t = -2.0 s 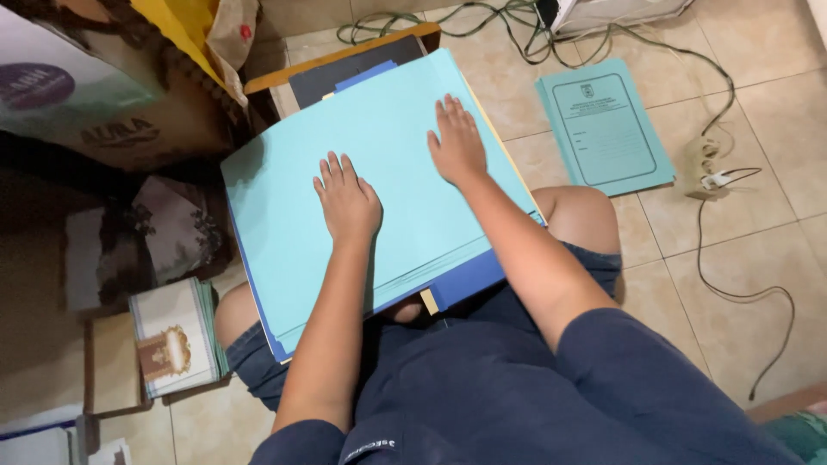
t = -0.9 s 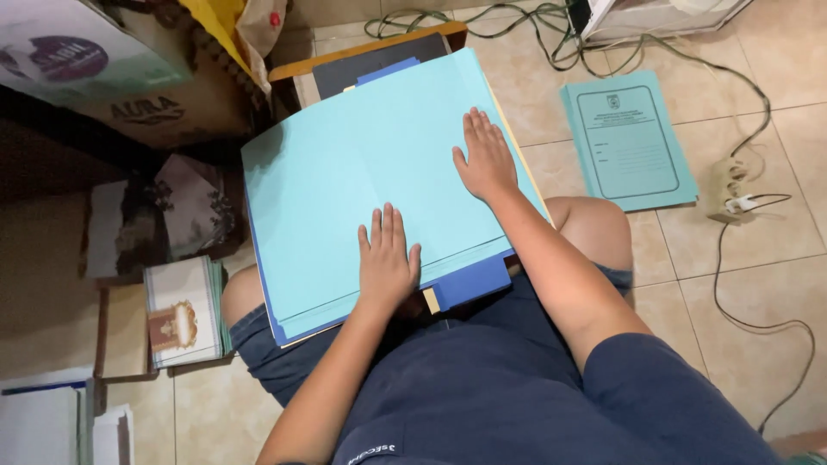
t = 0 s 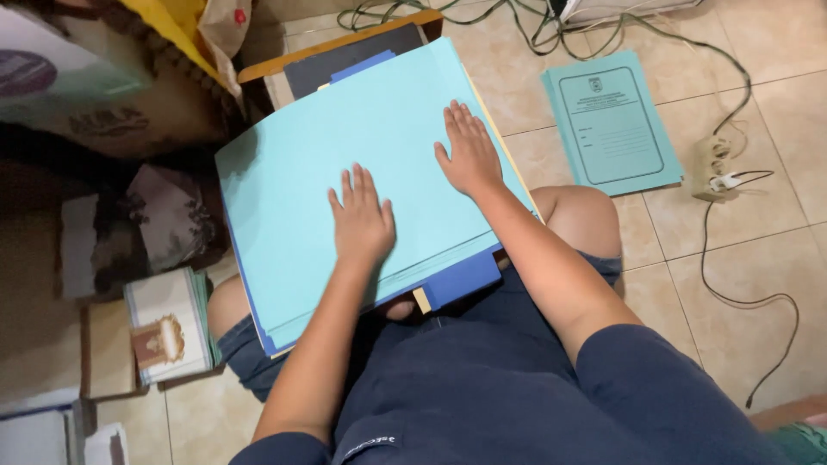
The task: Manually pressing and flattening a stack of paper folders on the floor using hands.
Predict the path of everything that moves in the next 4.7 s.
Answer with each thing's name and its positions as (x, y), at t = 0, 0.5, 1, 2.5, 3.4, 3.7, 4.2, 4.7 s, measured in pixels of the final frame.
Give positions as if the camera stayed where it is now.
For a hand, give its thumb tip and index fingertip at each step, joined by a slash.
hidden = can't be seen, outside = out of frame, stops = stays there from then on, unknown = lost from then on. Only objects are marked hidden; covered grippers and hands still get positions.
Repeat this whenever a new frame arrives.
left hand: (388, 203)/(365, 174) (363, 149)/(340, 123) (375, 178)/(354, 150) (337, 184)/(310, 159) (357, 157)/(336, 134) (331, 101)/(309, 86) (378, 203)/(359, 176) (344, 118)/(324, 97)
right hand: (437, 144)/(448, 112) (439, 145)/(452, 111) (437, 145)/(450, 110) (381, 229)/(374, 183) (428, 144)/(441, 109) stops

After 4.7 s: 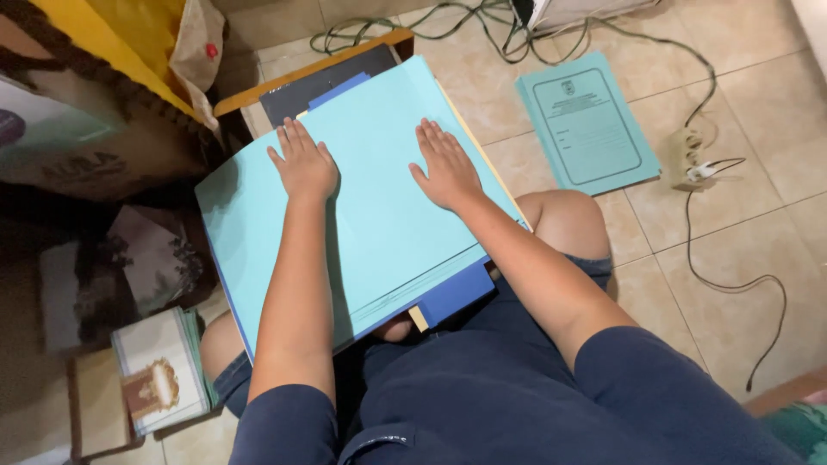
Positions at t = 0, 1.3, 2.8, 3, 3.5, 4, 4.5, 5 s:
left hand: (320, 144)/(298, 126) (320, 208)/(309, 183) (378, 249)/(360, 219) (348, 198)/(327, 173) (349, 185)/(330, 160) (353, 194)/(332, 171) (347, 183)/(325, 160) (342, 186)/(318, 165)
right hand: (410, 163)/(419, 128) (350, 145)/(359, 111) (407, 160)/(423, 127) (408, 157)/(424, 125) (409, 156)/(425, 123) (410, 160)/(425, 127) (412, 157)/(427, 125) (423, 194)/(441, 160)

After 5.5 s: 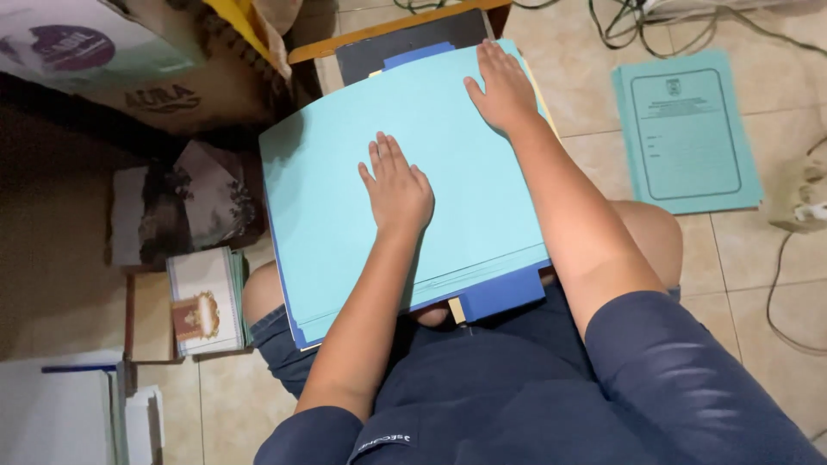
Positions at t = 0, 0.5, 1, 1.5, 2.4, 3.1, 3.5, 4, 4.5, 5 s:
teal paper folder with printed cover: (689, 132) (689, 132) (689, 132) (699, 128) (675, 95) (503, 156) (485, 174) (476, 174) (488, 170) (483, 168)
left hand: (413, 171)/(387, 142) (412, 168)/(383, 141) (412, 160)/(382, 132) (413, 167)/(382, 138) (411, 165)/(386, 136) (441, 204)/(409, 166) (431, 198)/(409, 166) (419, 193)/(407, 166) stops
right hand: (469, 77)/(484, 45) (524, 226)/(530, 189) (662, 149)/(664, 151) (651, 168)/(661, 164) (667, 113)/(671, 112) (595, 184)/(607, 171) (577, 208)/(583, 173) (564, 215)/(567, 178) (567, 219)/(562, 178) (569, 180)/(545, 163)

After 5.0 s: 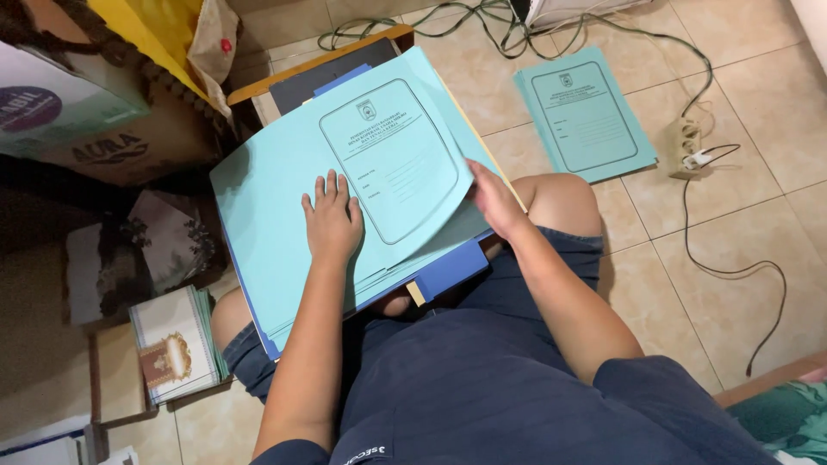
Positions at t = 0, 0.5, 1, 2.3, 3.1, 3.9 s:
teal paper folder with printed cover: (394, 159) (353, 171) (360, 201) stops
left hand: (353, 199)/(342, 178) (338, 209)/(337, 178) (213, 236)/(189, 221) (356, 185)/(337, 161) (362, 190)/(343, 166) (352, 173)/(327, 151)
right hand: (473, 165)/(455, 156) (357, 234)/(348, 202) (364, 235)/(348, 202) (406, 184)/(399, 160) (405, 183)/(399, 159) (441, 171)/(445, 141)

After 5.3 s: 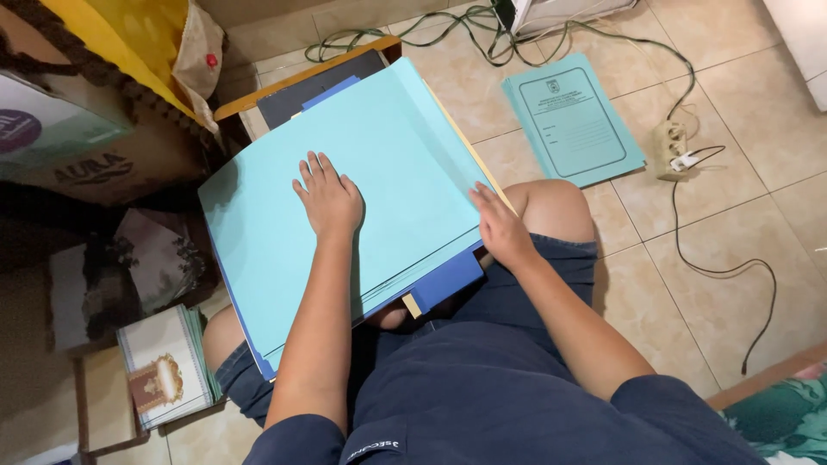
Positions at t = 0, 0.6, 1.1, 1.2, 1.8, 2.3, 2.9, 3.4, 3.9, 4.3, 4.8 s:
left hand: (343, 178)/(322, 158) (356, 181)/(326, 160) (353, 177)/(324, 160) (354, 178)/(323, 159) (357, 178)/(328, 158) (360, 179)/(332, 158) (353, 180)/(321, 157) stops
right hand: (484, 213)/(469, 190) (419, 179)/(421, 148) (427, 195)/(433, 164) (417, 182)/(424, 151) (397, 146)/(410, 114) (387, 137)/(400, 102) (411, 164)/(423, 130) (380, 127)/(390, 91) (387, 118)/(398, 86) (421, 186)/(434, 153) (388, 146)/(403, 113)

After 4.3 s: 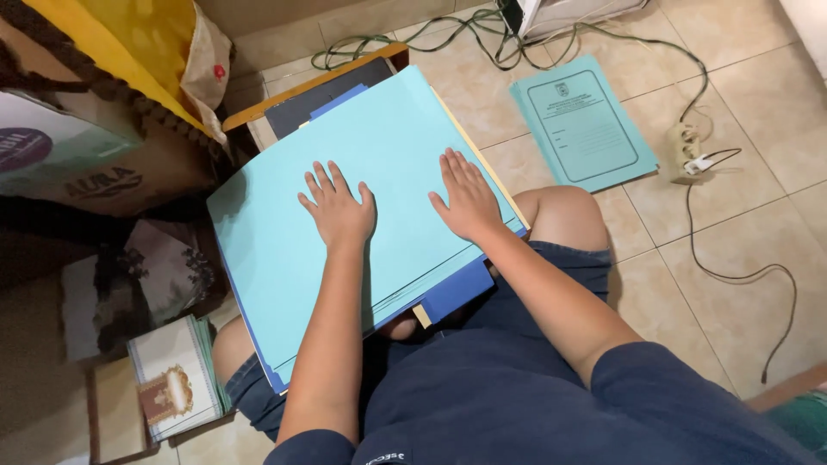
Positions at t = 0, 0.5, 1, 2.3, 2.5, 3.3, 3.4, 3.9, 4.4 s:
right hand: (431, 193)/(443, 159) (396, 152)/(411, 118) (411, 179)/(424, 143) (409, 169)/(424, 136) (415, 187)/(430, 152) (416, 192)/(431, 156) (418, 197)/(433, 161) (370, 121)/(386, 89) (413, 187)/(430, 151)

